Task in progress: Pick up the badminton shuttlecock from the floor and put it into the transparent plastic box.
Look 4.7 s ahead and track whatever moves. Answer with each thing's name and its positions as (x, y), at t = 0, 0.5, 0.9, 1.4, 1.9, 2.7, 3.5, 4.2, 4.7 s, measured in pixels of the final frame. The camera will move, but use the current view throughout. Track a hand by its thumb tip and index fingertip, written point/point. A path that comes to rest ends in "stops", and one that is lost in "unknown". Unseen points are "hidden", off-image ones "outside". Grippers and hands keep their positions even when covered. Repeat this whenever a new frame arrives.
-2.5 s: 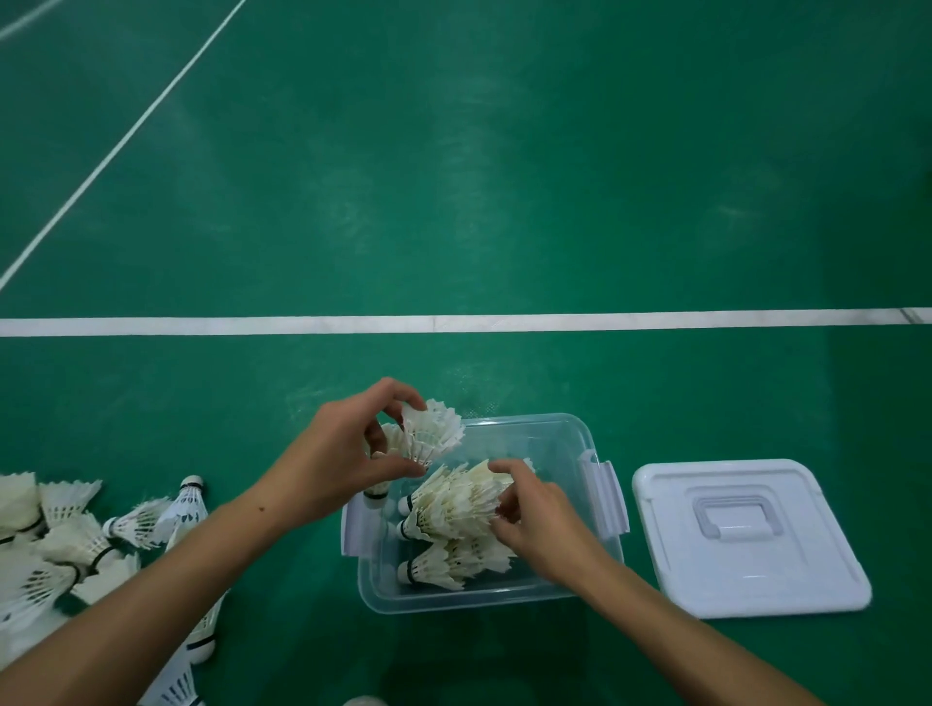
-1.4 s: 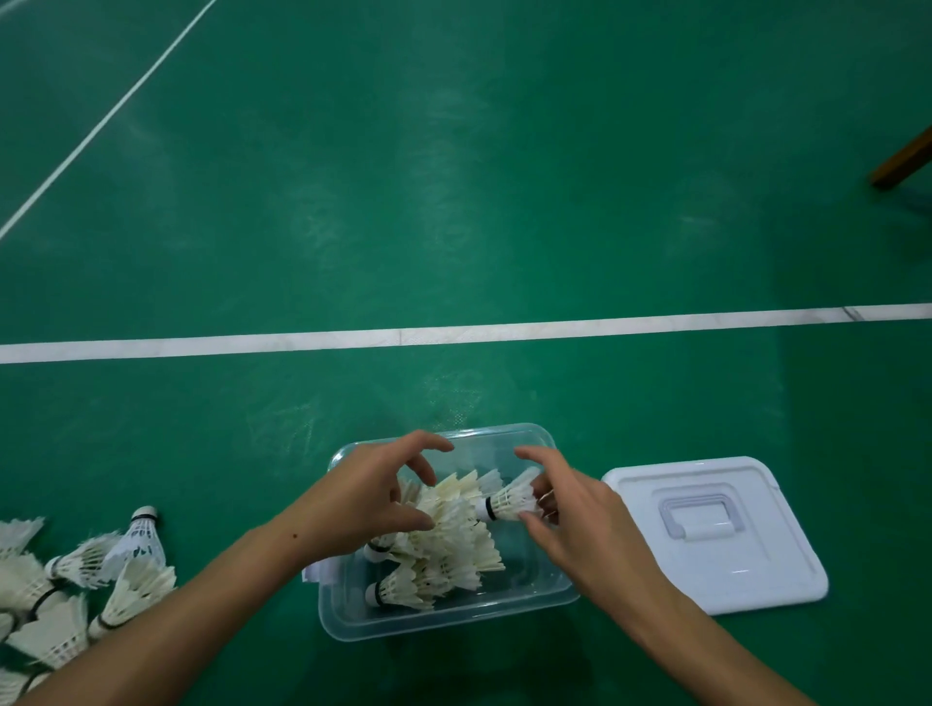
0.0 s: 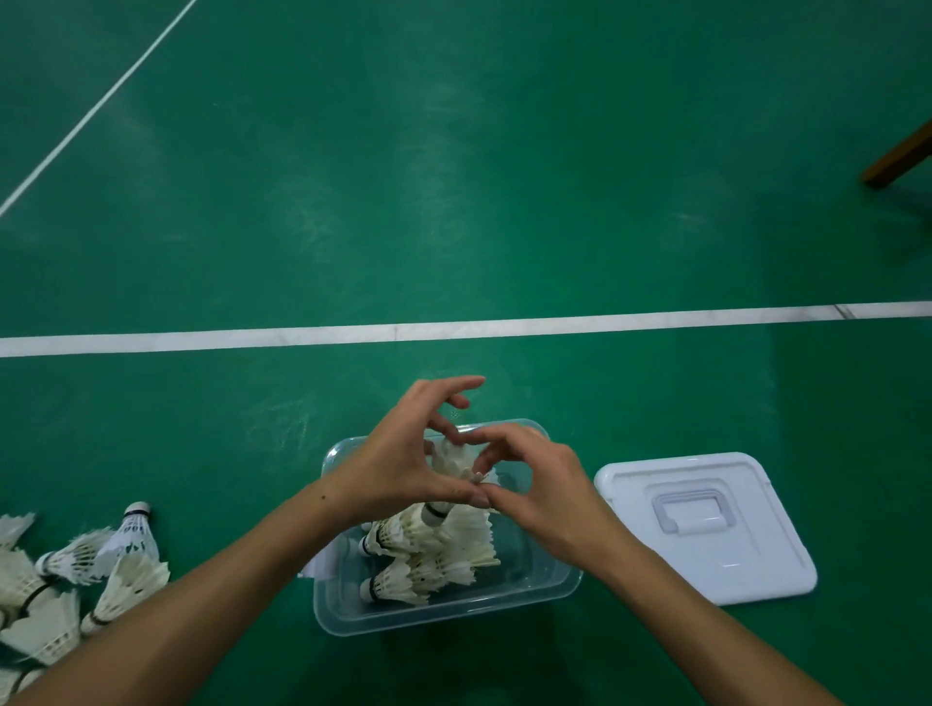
cream feather shuttlecock: (449, 483) (525, 481) (468, 497) (479, 501) (468, 516) hidden hidden hidden hidden
cream feather shuttlecock: (125, 591) (125, 591) (125, 591) (125, 591) (125, 591) (125, 591) (139, 586) (346, 441) (378, 484)
frayed white shuttlecock: (76, 559) (76, 559) (76, 559) (76, 559) (76, 559) (76, 559) (87, 530) (187, 407) (261, 405)
cream feather shuttlecock: (47, 632) (47, 632) (47, 632) (47, 632) (47, 632) (47, 632) (98, 602) (208, 477) (272, 482)
bluish-white feather shuttlecock: (130, 537) (130, 537) (130, 537) (130, 537) (130, 537) (130, 537) (181, 501) (150, 460) (123, 426)
left hand: (487, 500)/(481, 379) (490, 540)/(489, 455) (468, 524)/(466, 462) (485, 525)/(477, 453) (329, 470)/(287, 409) (25, 650)/outside (88, 554)/(89, 534) (180, 442)/(176, 433) (258, 442)/(255, 432)
right hand: (471, 488)/(468, 438) (525, 496)/(534, 447) (480, 511)/(486, 455) (497, 485)/(510, 428) (383, 438)/(401, 374) (78, 611)/(80, 537) (132, 579)/(116, 532) (350, 456)/(367, 394) (382, 494)/(396, 468)

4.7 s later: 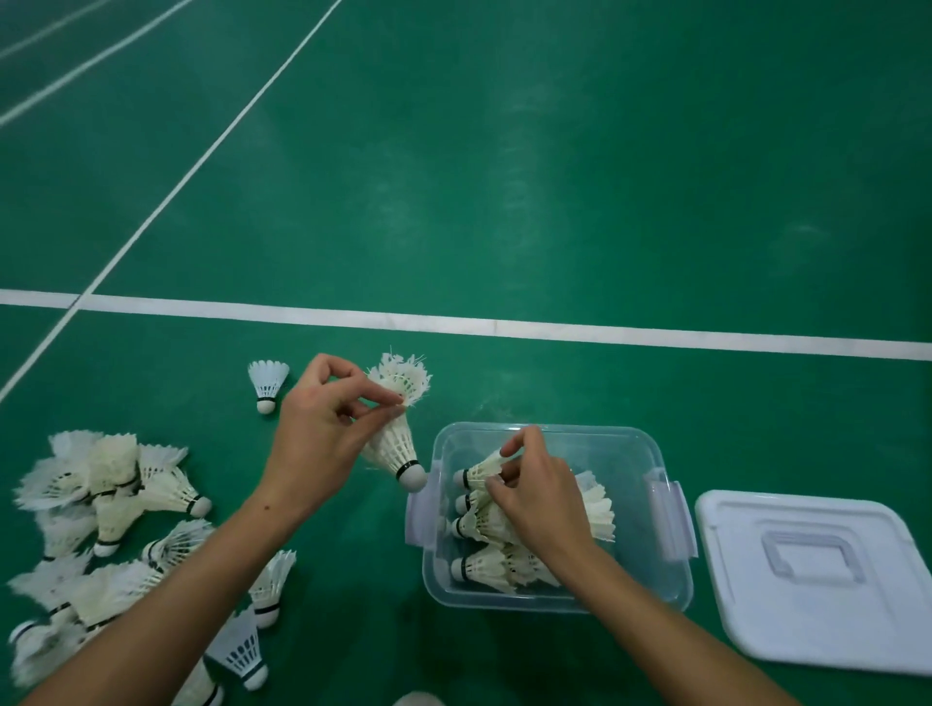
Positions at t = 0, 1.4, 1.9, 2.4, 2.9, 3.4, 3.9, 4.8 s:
cream feather shuttlecock: (484, 470) (497, 489) hidden hidden hidden hidden hidden hidden
frayed white shuttlecock: (398, 380) (517, 455) (492, 473) (496, 472) (501, 471) hidden hidden hidden
cream feather shuttlecock: (396, 451) (434, 454) (440, 475) (494, 469) (548, 457) (544, 467) (525, 472) hidden
left hand: (395, 413)/(394, 404) (450, 415)/(451, 384) (467, 436)/(467, 406) (524, 434)/(528, 401) (519, 438)/(524, 417) (517, 465)/(523, 437) (517, 470)/(521, 447) (196, 544)/(169, 491)
right hand: (489, 480)/(506, 457) (534, 473)/(545, 443) (508, 487)/(520, 460) (526, 467)/(542, 422) (568, 470)/(586, 430) (552, 479)/(565, 447) (541, 484)/(560, 440) (271, 486)/(275, 431)

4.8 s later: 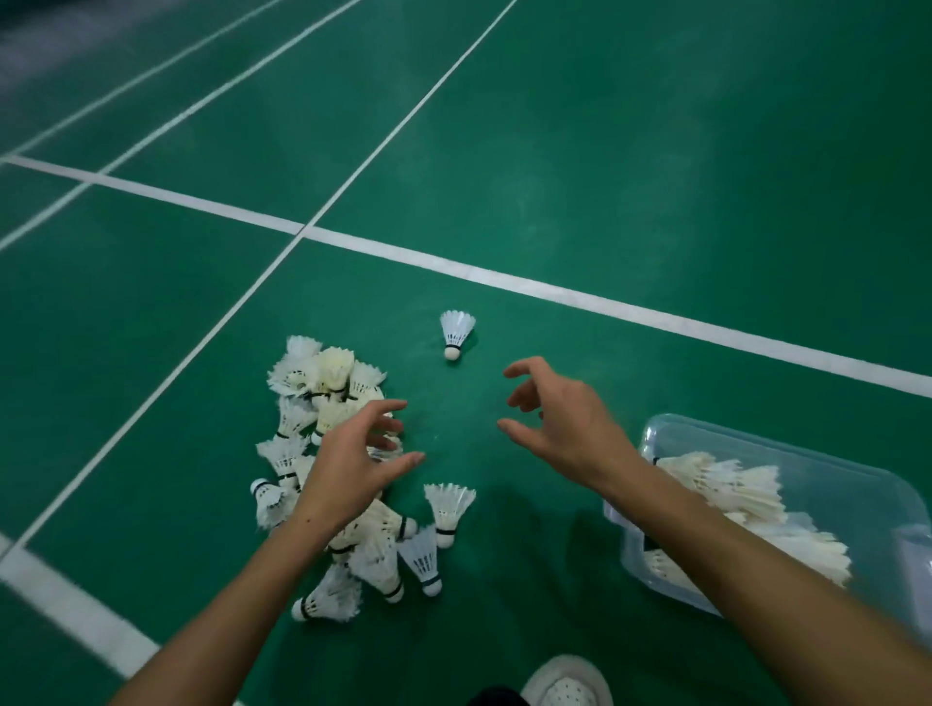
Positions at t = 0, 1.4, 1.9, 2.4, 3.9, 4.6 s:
white feather shuttlecock: (447, 511) (590, 407) (831, 447) (803, 491) hidden hidden
pale blue plastic shuttlecock: (421, 559) (531, 438) (732, 421) (722, 433) (823, 496) (780, 499)
white feather shuttlecock: (377, 566) (520, 487) (739, 472) (738, 489) (731, 527) (813, 531)
left hand: (423, 458)/(405, 406) (530, 456)/(523, 399) (732, 439)/(751, 382) (726, 453)/(745, 401) (744, 492)/(769, 469) (819, 495)/(862, 460)
right hand: (498, 425)/(508, 377) (602, 417)/(613, 368) (868, 465)/(904, 420) (827, 505)/(844, 466) (861, 505)/(875, 510) (851, 501)/(859, 463)

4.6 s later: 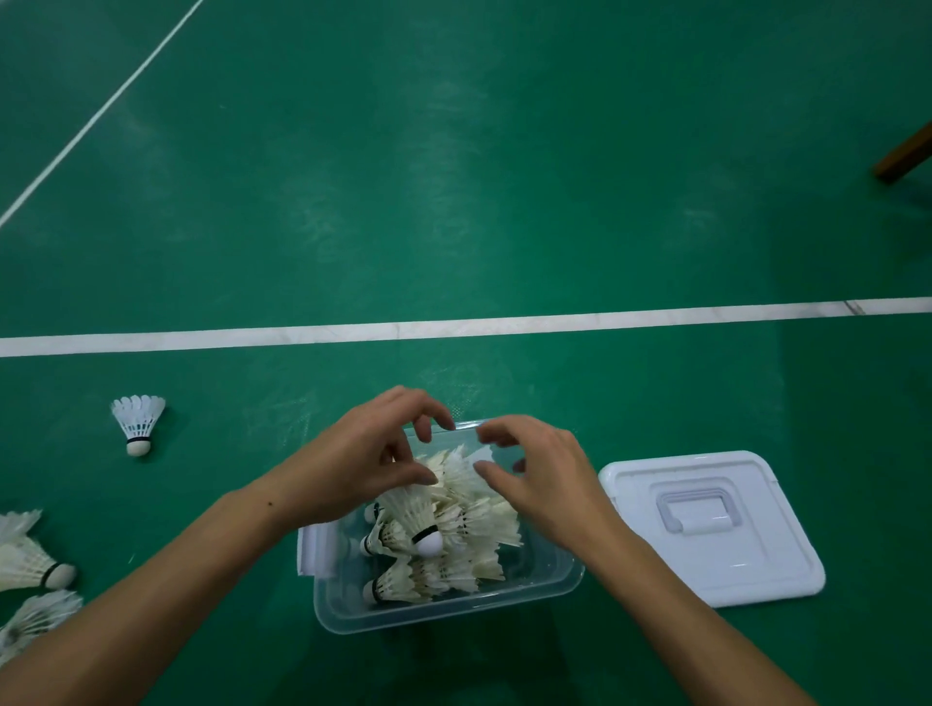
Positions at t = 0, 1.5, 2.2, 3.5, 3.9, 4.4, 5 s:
white feather shuttlecock: (415, 518) (530, 449) (464, 466) (491, 467) stops
cream feather shuttlecock: hidden hidden (79, 678) (79, 678) (79, 678) (80, 686) (127, 600)
left hand: (435, 474)/(450, 431) (492, 493)/(470, 459) (464, 502)/(458, 445) (52, 638)/(8, 573) outside outside outside
right hand: (475, 462)/(478, 424) (542, 459)/(552, 460) (482, 463)/(480, 449) (158, 560)/(177, 492) (44, 684)/(32, 638) (71, 685)/outside (101, 637)/(91, 577)

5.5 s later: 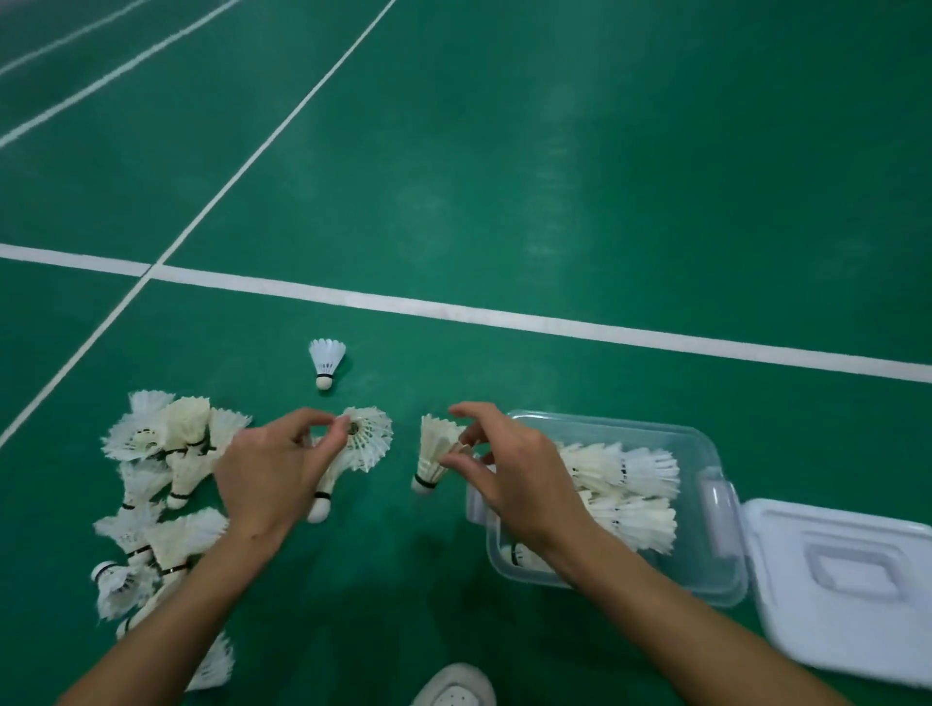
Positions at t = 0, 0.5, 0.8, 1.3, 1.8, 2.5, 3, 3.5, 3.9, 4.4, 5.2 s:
cream feather shuttlecock: (434, 451) (591, 520) (551, 548) (560, 548) (560, 548) (560, 548) (560, 548) hidden hidden hidden hidden
frayed white feather shuttlecock: (364, 437) (518, 430) (506, 438) (561, 465) (618, 474) (613, 532) (572, 543) (601, 544) hidden hidden hidden
white feather shuttlecock: (325, 489) (486, 490) (472, 495) (515, 505) (570, 488) (568, 471) (569, 487) (634, 460) (645, 516) (604, 533) (622, 547)
left hand: (348, 415)/(332, 415) (510, 411)/(489, 412) (498, 418)/(479, 422) (559, 438)/(533, 447) (620, 436)/(594, 436) (569, 495)/(542, 478) (574, 515)/(560, 484) (645, 494)/(651, 410) (600, 536)/(613, 450) (568, 565)/(593, 494) (615, 481)/(592, 410)
right hand: (439, 458)/(450, 412) (599, 520)/(608, 512) (564, 555)/(572, 540) (596, 508)/(608, 494) (607, 492)/(613, 466) (620, 543)/(618, 527) (574, 562)/(582, 533) (641, 507)/(639, 472) (651, 529)/(656, 520) (601, 559)/(593, 545) (678, 472)/(684, 431)

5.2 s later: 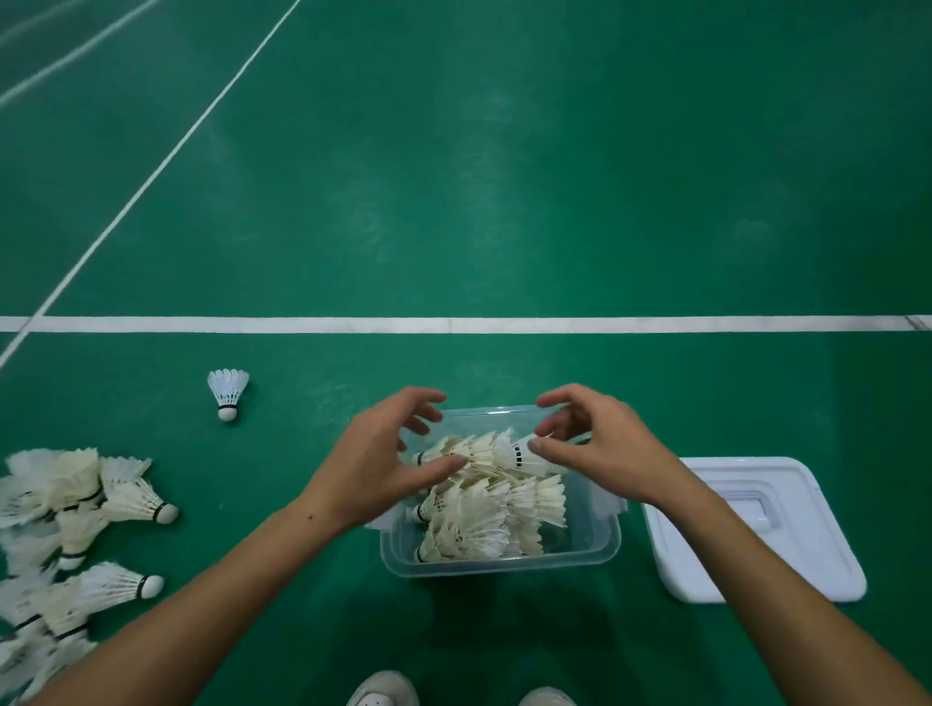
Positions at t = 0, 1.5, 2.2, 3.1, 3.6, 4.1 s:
white feather shuttlecock: (116, 585) (99, 596) (140, 581) (239, 490) (529, 429) (482, 518)
ragged white shuttlecock: hidden outside outside (178, 605) (423, 420) (428, 458)
cream feather shuttlecock: (63, 671) (63, 671) (74, 663) (161, 584) (405, 387) (413, 426)
cream feather shuttlecock: hidden outside outside (72, 591) (127, 588) (127, 588)
left hand: (464, 464)/(446, 401) outside/(35, 649) outside (172, 629)/(158, 629) (412, 434)/(402, 426) (422, 472)/(414, 464)
right hand: (529, 445)/(537, 407) (107, 602)/(56, 580) (134, 581)/(115, 549) (242, 498)/(238, 463) (536, 431)/(548, 408) (478, 520)/(490, 508)

